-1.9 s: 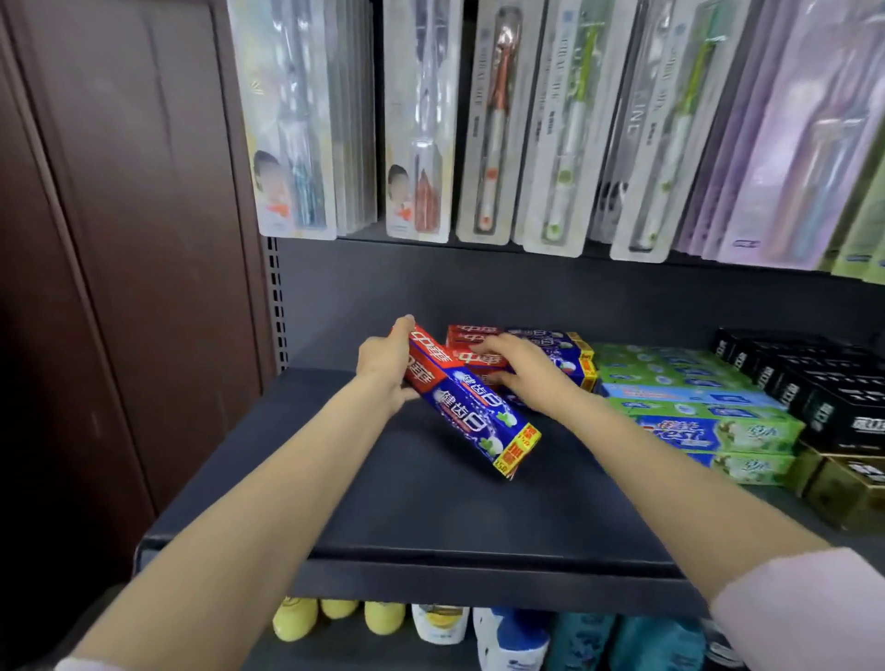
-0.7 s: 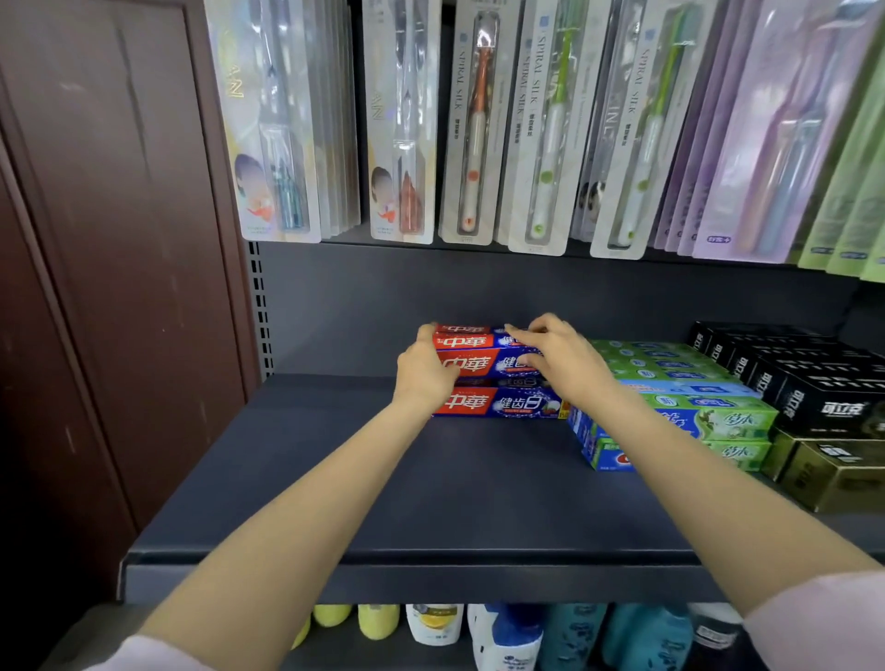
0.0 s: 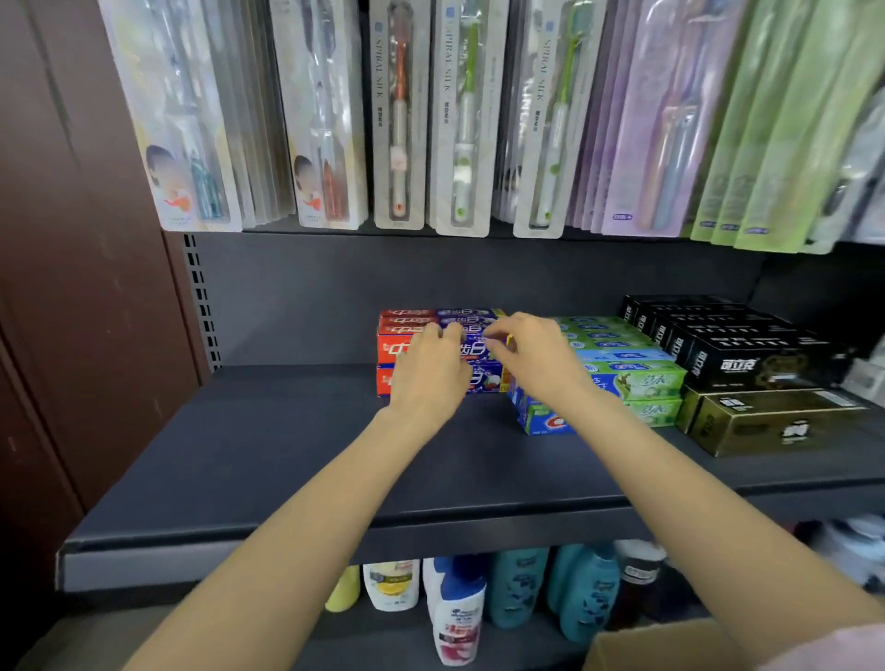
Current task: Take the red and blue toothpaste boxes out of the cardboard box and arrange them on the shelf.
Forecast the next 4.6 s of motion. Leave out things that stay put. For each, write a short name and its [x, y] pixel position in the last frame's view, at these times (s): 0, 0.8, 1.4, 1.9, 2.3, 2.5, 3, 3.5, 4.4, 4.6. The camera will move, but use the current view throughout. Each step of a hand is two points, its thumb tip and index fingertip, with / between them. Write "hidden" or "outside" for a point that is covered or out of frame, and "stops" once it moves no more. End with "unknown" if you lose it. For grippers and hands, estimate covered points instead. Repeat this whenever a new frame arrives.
blue toothpaste box: hidden outside outside outside outside outside outside [460, 620] [260, 367] [238, 361]
blue toothpaste box: hidden outside outside outside outside outside [679, 587] [566, 409] [301, 329] [285, 325]
left hand: [458, 355]/[454, 332] [867, 626]/[864, 632] outside outside/[859, 645] outside/[882, 581] outside/[881, 536] [710, 502]/[652, 454] [540, 436]/[510, 379] [211, 296]/[209, 309] [204, 292]/[195, 316]
right hand: [489, 336]/[483, 328] outside outside outside outside outside [744, 435]/[659, 462] [561, 377]/[532, 374] [336, 333]/[325, 293] [324, 325]/[310, 299]

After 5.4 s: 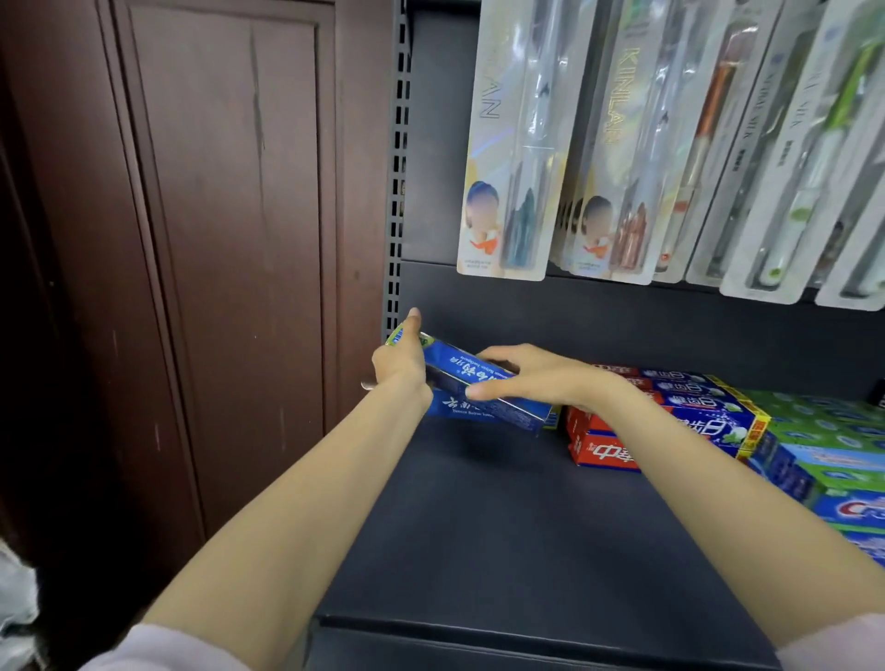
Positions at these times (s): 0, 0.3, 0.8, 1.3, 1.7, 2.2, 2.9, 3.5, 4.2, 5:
blue toothpaste box: [473, 379] [489, 363] [463, 381] [485, 361] [490, 362] [487, 350] [488, 372] stops
left hand: [422, 302]/[412, 341] [449, 326]/[450, 339] [499, 358]/[494, 320] [462, 368]/[477, 338] [449, 353]/[469, 330] [488, 372]/[477, 357] [437, 352]/[433, 355] [492, 402]/[488, 396] outside outside
right hand: [464, 387]/[462, 379] [491, 350]/[494, 369] [515, 368]/[500, 284] [535, 305]/[514, 349] [499, 335]/[509, 325] [488, 333]/[520, 289] [498, 379]/[477, 339] [530, 409]/[517, 389] outside outside

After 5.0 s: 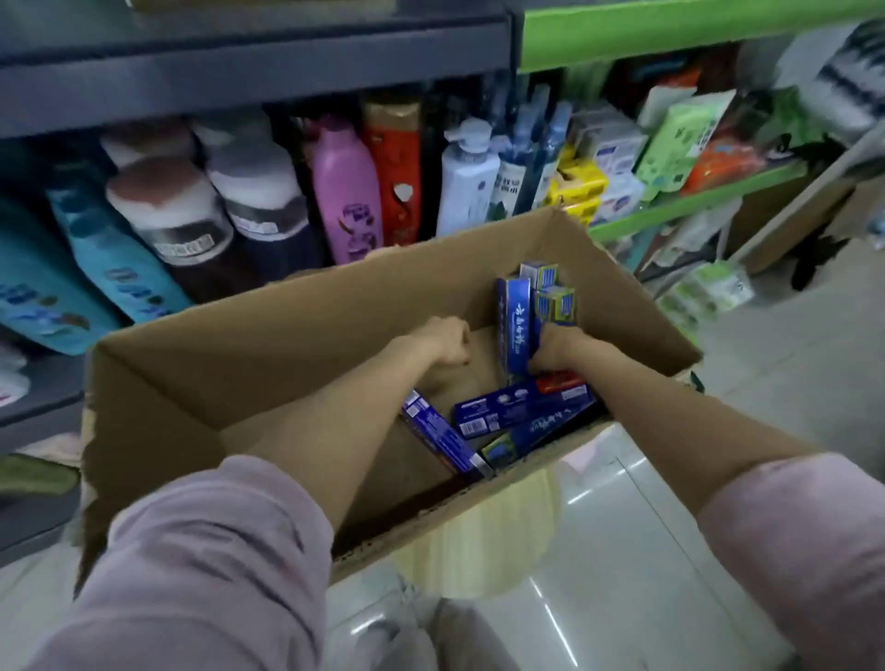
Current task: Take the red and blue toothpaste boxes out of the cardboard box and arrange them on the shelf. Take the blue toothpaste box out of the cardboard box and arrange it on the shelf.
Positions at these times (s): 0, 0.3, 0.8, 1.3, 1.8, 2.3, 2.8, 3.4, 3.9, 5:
red and blue toothpaste box: [445, 434] [445, 434] [416, 411] [374, 364] [127, 283] hidden hidden outside outside outside
red and blue toothpaste box: [521, 403] [506, 418] [489, 402] [447, 339] [328, 240] outside outside outside outside outside
left hand: [466, 359]/[467, 340] [420, 433]/[449, 398] [398, 417]/[385, 402] [374, 395]/[368, 387] [168, 328]/[162, 268] unknown
right hand: [525, 371]/[537, 351] [540, 402]/[533, 380] [468, 394]/[491, 389] [429, 351]/[423, 357] [206, 275]/[231, 274] unknown

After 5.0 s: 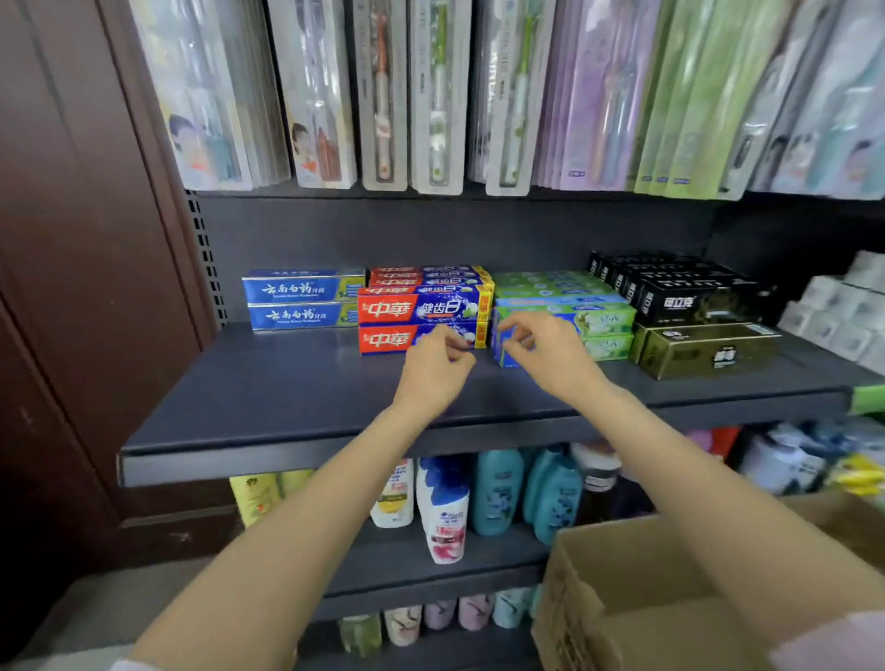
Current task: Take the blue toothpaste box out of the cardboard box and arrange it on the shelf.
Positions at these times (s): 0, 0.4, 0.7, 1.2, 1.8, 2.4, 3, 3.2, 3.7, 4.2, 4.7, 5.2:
blue toothpaste box: outside outside outside [884, 605] [840, 665] [858, 566] [872, 581] [718, 504] [363, 305] [171, 246] [201, 264] [229, 272]
blue toothpaste box: outside outside outside outside outside outside [877, 622] [688, 533] [411, 337] [265, 299] [279, 325] [279, 325]
left hand: [464, 355]/[463, 346] [670, 478]/[677, 494] [783, 519]/[781, 527] [821, 579]/[826, 539] [758, 653]/[770, 626] [793, 604]/[789, 571] [773, 552]/[722, 505] [628, 485]/[583, 438] [377, 348]/[341, 311] [232, 302]/[204, 277] [252, 306]/[236, 274] [265, 294]/[223, 254]
right hand: [507, 341]/[496, 331] [705, 502]/[697, 505] [845, 551]/[841, 539] [857, 583]/[855, 576] [855, 607]/[838, 564] [865, 536]/[884, 526] [801, 428]/[797, 430] [669, 394]/[672, 374] [440, 312]/[458, 319] [290, 271]/[310, 258] [317, 285]/[325, 276] [311, 284]/[304, 257]

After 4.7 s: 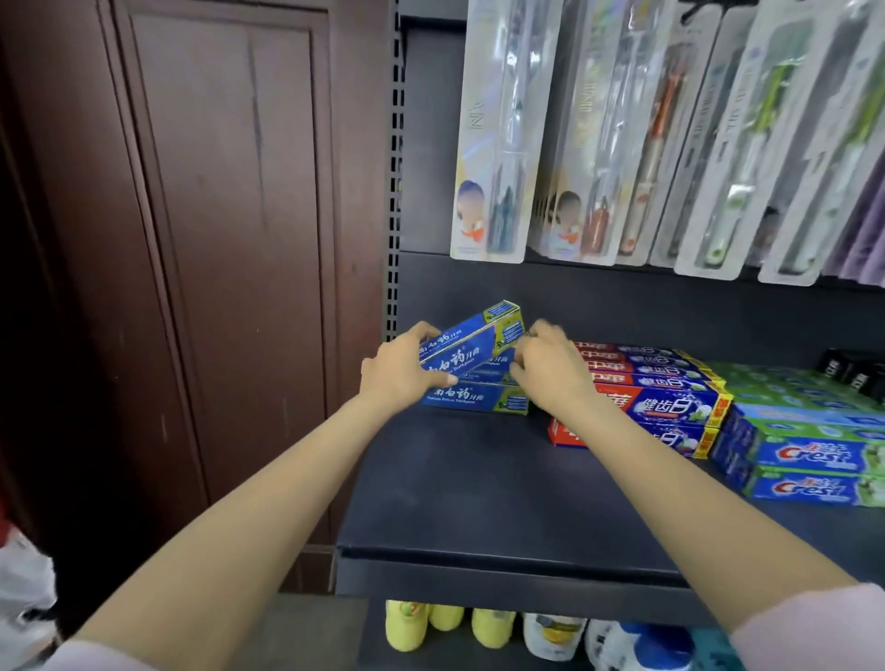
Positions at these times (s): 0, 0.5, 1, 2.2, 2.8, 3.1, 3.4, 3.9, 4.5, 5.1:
blue toothpaste box: [467, 343] [470, 349] [467, 358] hidden hidden hidden hidden hidden hidden [488, 352]
blue toothpaste box: outside outside outside outside outside outside outside outside outside [755, 586]
blue toothpaste box: outside outside outside outside outside outside outside outside outside [822, 540]
left hand: [454, 374]/[435, 336] [457, 359]/[415, 309] [443, 365]/[408, 328] outside outside outside outside outside outside [710, 495]/[708, 506]
right hand: [517, 357]/[522, 345] [505, 352]/[496, 321] [495, 360]/[495, 326] outside outside outside outside outside outside [834, 524]/[787, 435]

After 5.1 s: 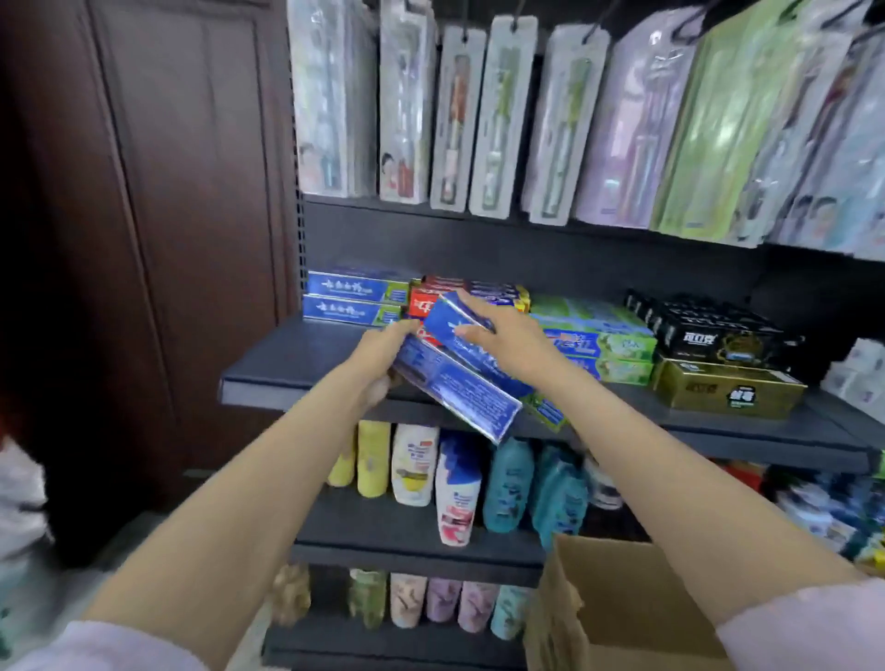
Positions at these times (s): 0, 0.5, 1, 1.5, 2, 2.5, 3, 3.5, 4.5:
blue toothpaste box: [451, 383] [282, 302] [289, 296] [303, 267] [297, 257] [325, 255] [335, 279] [333, 281] [346, 287]
blue toothpaste box: [491, 357] [331, 281] [348, 291] [352, 320] stops
left hand: [421, 326]/[421, 333] [260, 265]/[256, 280] [261, 264]/[269, 275] [292, 251]/[297, 264] [317, 264]/[302, 254] [345, 263]/[341, 242] [284, 241]/[308, 280] [295, 242]/[318, 279] [325, 270]/[323, 275]
right hand: [456, 326]/[459, 289] [294, 266]/[284, 237] [309, 274]/[314, 289] [332, 302]/[346, 266] [299, 285]/[333, 280] [353, 270]/[359, 241] [359, 283]/[370, 260] [353, 302]/[359, 259] [359, 315]/[365, 259]

